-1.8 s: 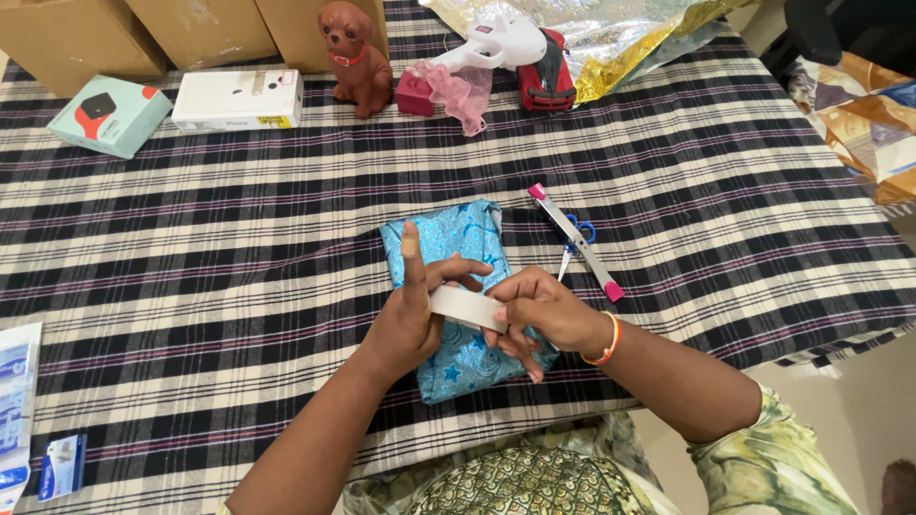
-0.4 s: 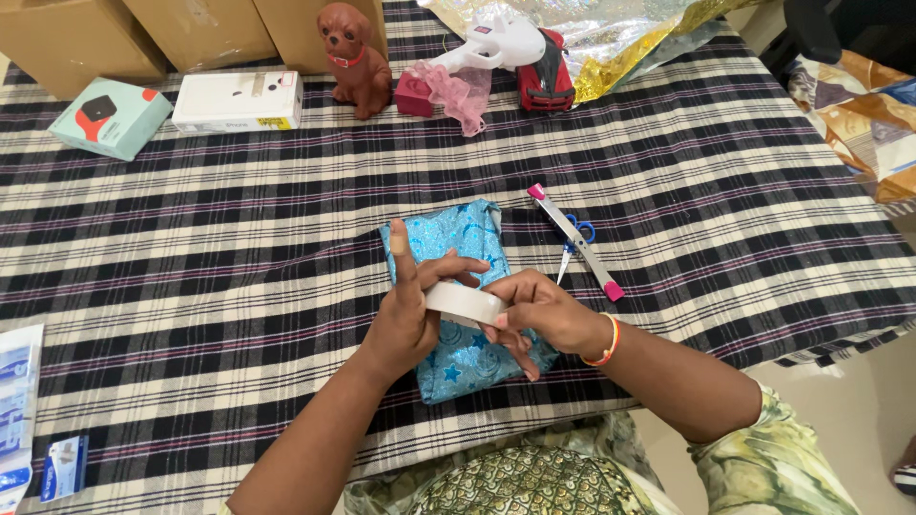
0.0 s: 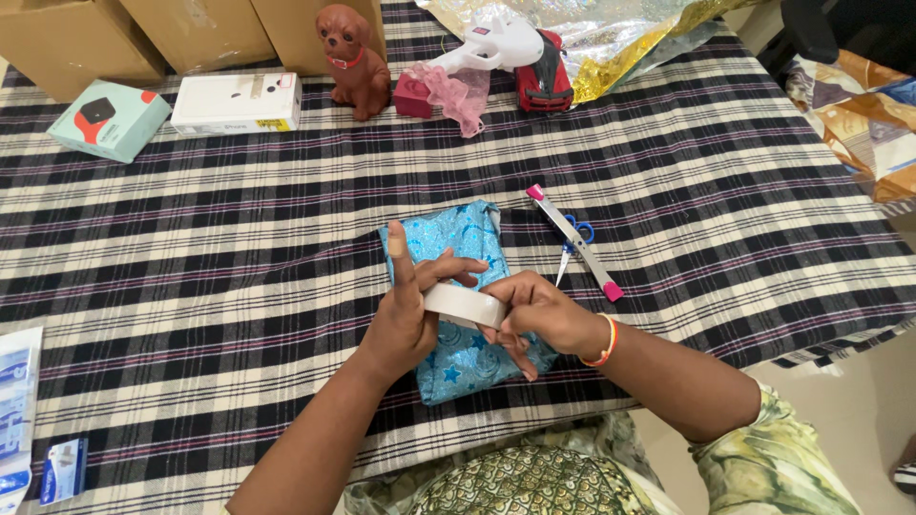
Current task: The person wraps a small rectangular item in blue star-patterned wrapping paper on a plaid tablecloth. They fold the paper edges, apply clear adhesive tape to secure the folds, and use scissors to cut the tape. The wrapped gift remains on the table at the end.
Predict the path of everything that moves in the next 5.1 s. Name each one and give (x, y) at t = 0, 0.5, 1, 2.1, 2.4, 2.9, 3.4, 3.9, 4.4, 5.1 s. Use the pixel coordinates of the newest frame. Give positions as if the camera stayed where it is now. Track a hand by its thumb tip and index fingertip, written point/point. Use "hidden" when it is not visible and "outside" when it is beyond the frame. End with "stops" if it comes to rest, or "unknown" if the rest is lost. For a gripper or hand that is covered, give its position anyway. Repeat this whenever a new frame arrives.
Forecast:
roll of clear tape: (464, 306) (464, 308) (456, 297) (461, 276) (465, 276) (461, 280) (466, 290) (446, 301) (456, 332) (449, 370)
left hand: (447, 289)/(395, 233) (452, 290)/(398, 239) (440, 283)/(382, 235) (474, 303)/(418, 246) (467, 303)/(410, 242) (461, 304)/(404, 235) (441, 297)/(394, 219) (415, 287)/(410, 213) (457, 345)/(440, 216) (436, 380)/(418, 216)
right hand: (504, 322)/(496, 339) (503, 324)/(497, 341) (501, 312)/(479, 298) (495, 262)/(497, 256) (498, 262)/(504, 257) (499, 272)/(500, 282) (511, 272)/(526, 294) (539, 249)/(550, 279) (531, 266)/(526, 291) (536, 267)/(547, 292)

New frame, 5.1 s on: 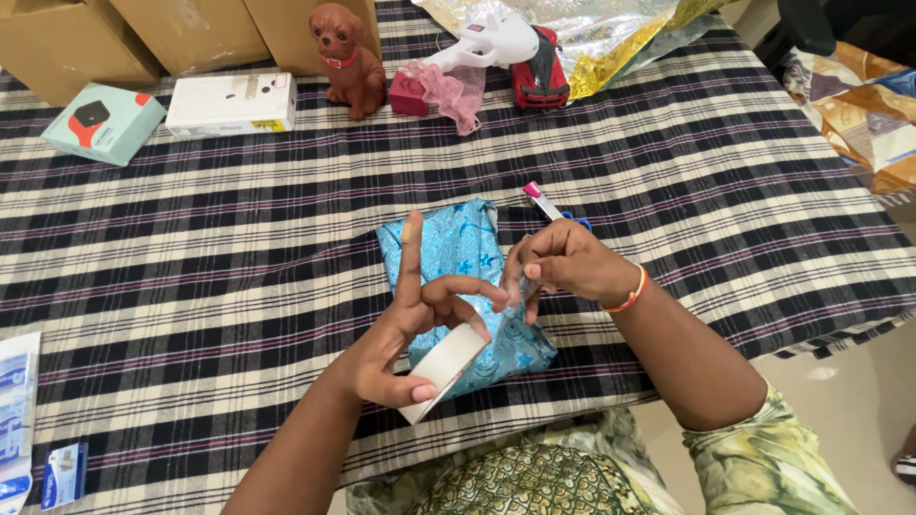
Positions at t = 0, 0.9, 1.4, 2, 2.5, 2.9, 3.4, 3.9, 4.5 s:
roll of clear tape: (444, 370) (455, 359) (447, 331) (452, 338) (459, 344) stops
blue-handled scissors: (581, 223) (581, 223) (567, 239) (594, 234) (620, 271) (553, 330) (555, 334) (539, 328) (554, 327)
left hand: (429, 382)/(411, 216) (446, 384)/(425, 218) (459, 366)/(372, 218) (463, 379)/(382, 220) (471, 391)/(387, 231) (476, 397)/(403, 233) stops
right hand: (531, 265)/(542, 291) (541, 212)/(533, 212) (592, 225)/(574, 216) (616, 241)/(614, 220) (610, 293)/(618, 292) (554, 361)/(588, 327) (563, 365)/(588, 331) (554, 360)/(582, 328) (576, 360)/(589, 334)

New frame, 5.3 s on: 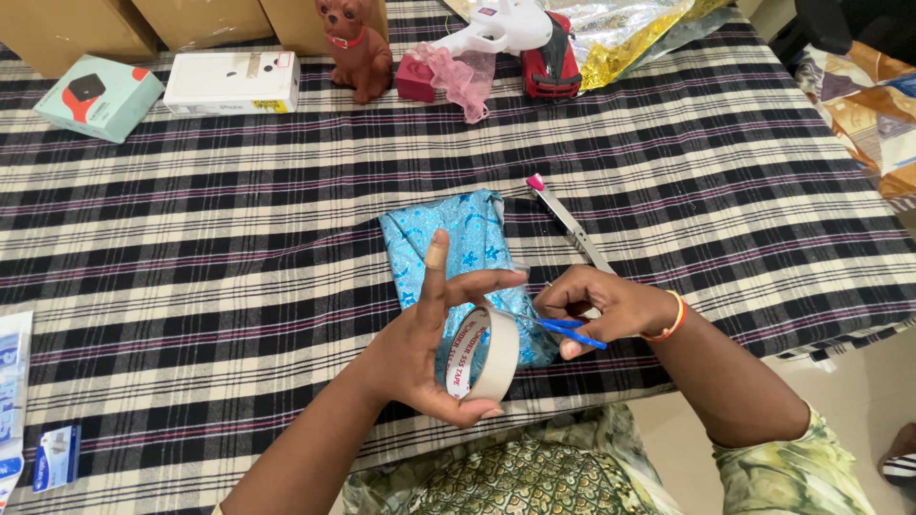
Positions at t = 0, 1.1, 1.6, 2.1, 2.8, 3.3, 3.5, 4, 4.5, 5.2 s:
roll of clear tape: (481, 356) (453, 327) (429, 330) (437, 327) (428, 337) (434, 369) (429, 382) (372, 372) (291, 290) (285, 303)
blue-handled scissors: (555, 326) (590, 292) (654, 217) (663, 222) stops
strip of clear tape: hidden hidden hidden hidden (493, 267) (501, 267) (503, 267) (499, 279) (521, 233) (497, 237)
left hand: (491, 408)/(434, 239) (464, 370)/(367, 205) (406, 331)/(402, 186) (417, 317)/(421, 187) (402, 311)/(417, 189) (433, 332)/(424, 197) (429, 339)/(405, 199) (329, 293)/(352, 180) (318, 280)/(231, 191) (473, 245)/(366, 152)
right hand: (565, 358)/(594, 327) (588, 313)/(600, 301) (660, 236)/(683, 231) (577, 247)/(581, 225) (505, 277)/(498, 272) (516, 274)/(515, 273) (517, 277)/(518, 275) (518, 291)/(513, 294) (552, 224)/(549, 215) (542, 220)/(527, 208)

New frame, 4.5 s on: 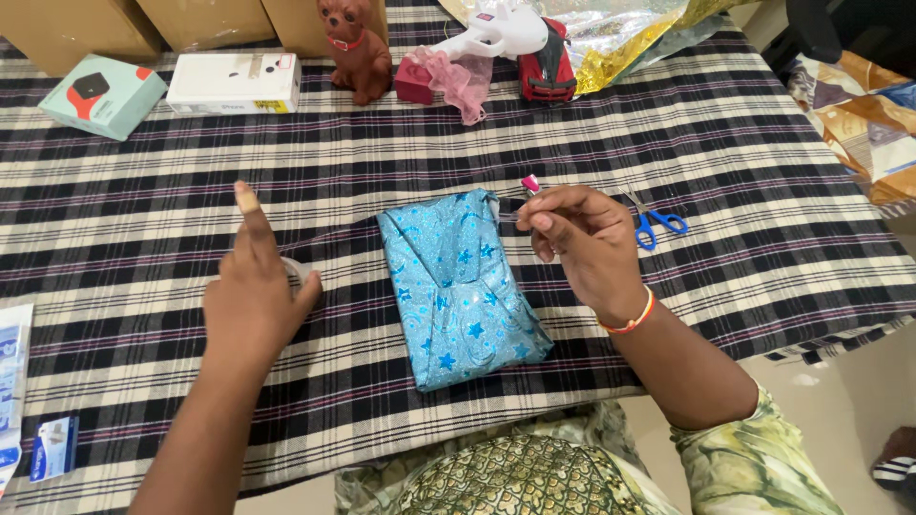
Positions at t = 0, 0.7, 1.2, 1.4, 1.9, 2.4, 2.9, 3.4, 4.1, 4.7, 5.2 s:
strip of clear tape: (515, 229) (492, 232) (492, 237) (486, 235) (480, 238) (478, 245) (478, 257) (477, 264) (466, 284) stops
left hand: (317, 275)/(234, 186) (469, 240)/(366, 148) (466, 253)/(345, 165) (461, 255)/(338, 168) (458, 259)/(346, 171) (451, 265)/(353, 172) (452, 273)/(372, 176) (453, 277)/(370, 179) (437, 281)/(345, 196) (439, 282)/(360, 189) (431, 285)/(352, 178)
right hand: (545, 220)/(542, 212) (536, 217)/(521, 205) (532, 215)/(513, 211) (526, 211)/(510, 227) (517, 222)/(504, 234) (506, 237)/(493, 214) (502, 249)/(498, 240) (501, 256)/(496, 246) (498, 266)/(497, 250) (487, 273)/(493, 249) (491, 279)/(505, 244)

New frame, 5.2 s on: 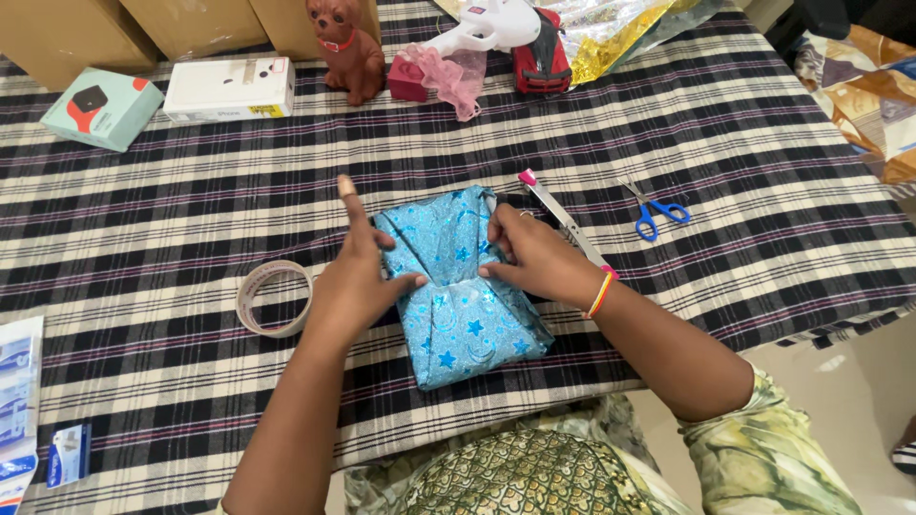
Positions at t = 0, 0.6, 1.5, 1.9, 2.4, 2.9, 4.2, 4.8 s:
gift in blue star paper: (459, 288) (456, 288) (454, 289) (447, 288) (442, 289) (441, 289) (449, 248) (456, 258)
left hand: (422, 285)/(336, 180) (455, 282)/(380, 194) (444, 297)/(373, 202) (433, 295)/(355, 214) (445, 289)/(356, 209) (405, 259)/(338, 199) (384, 231)/(282, 176) (383, 243)/(279, 188)
right hand: (483, 276)/(495, 240) (494, 254)/(484, 246) (480, 259)/(472, 247) (472, 333)/(458, 275) (456, 352)/(444, 265) (465, 348)/(488, 257) (544, 298)/(517, 264) (551, 243)/(530, 244)

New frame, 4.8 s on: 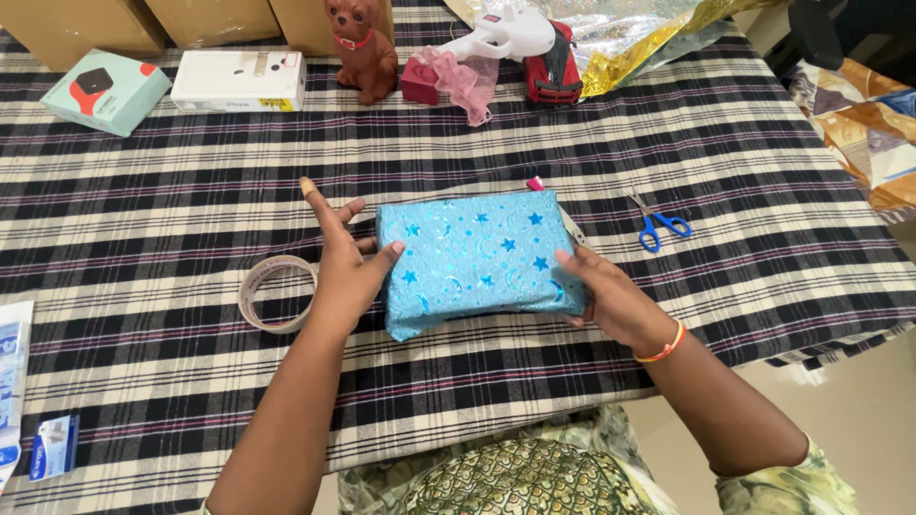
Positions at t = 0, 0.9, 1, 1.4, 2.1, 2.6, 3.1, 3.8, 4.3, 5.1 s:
gift in blue star paper: (477, 260) (485, 241) (483, 249) (473, 273) (474, 272) stops
roll of clear tape: (279, 293) (279, 293) (279, 293) (279, 293) (279, 293) (312, 300) (364, 230) (486, 277) (486, 273) (493, 298)
strip of clear tape: hidden hidden hidden (480, 263) (479, 252) (484, 242) stops
left hand: (399, 242)/(300, 182) (365, 228)/(322, 178) (382, 250)/(325, 176) (397, 244)/(317, 182) (391, 239)/(319, 178) (344, 302)/(254, 204) (351, 262)/(247, 160) (456, 304)/(405, 190) (439, 280)/(382, 183) (471, 318)/(441, 218)
right hand: (566, 251)/(542, 252) (572, 252)/(576, 219) (575, 225)/(578, 208) (539, 211)/(540, 214) (549, 211)/(545, 177) (605, 174)/(601, 162) (593, 184)/(583, 176) (501, 300)/(490, 265) (507, 302)/(500, 286) (508, 307)/(484, 290)

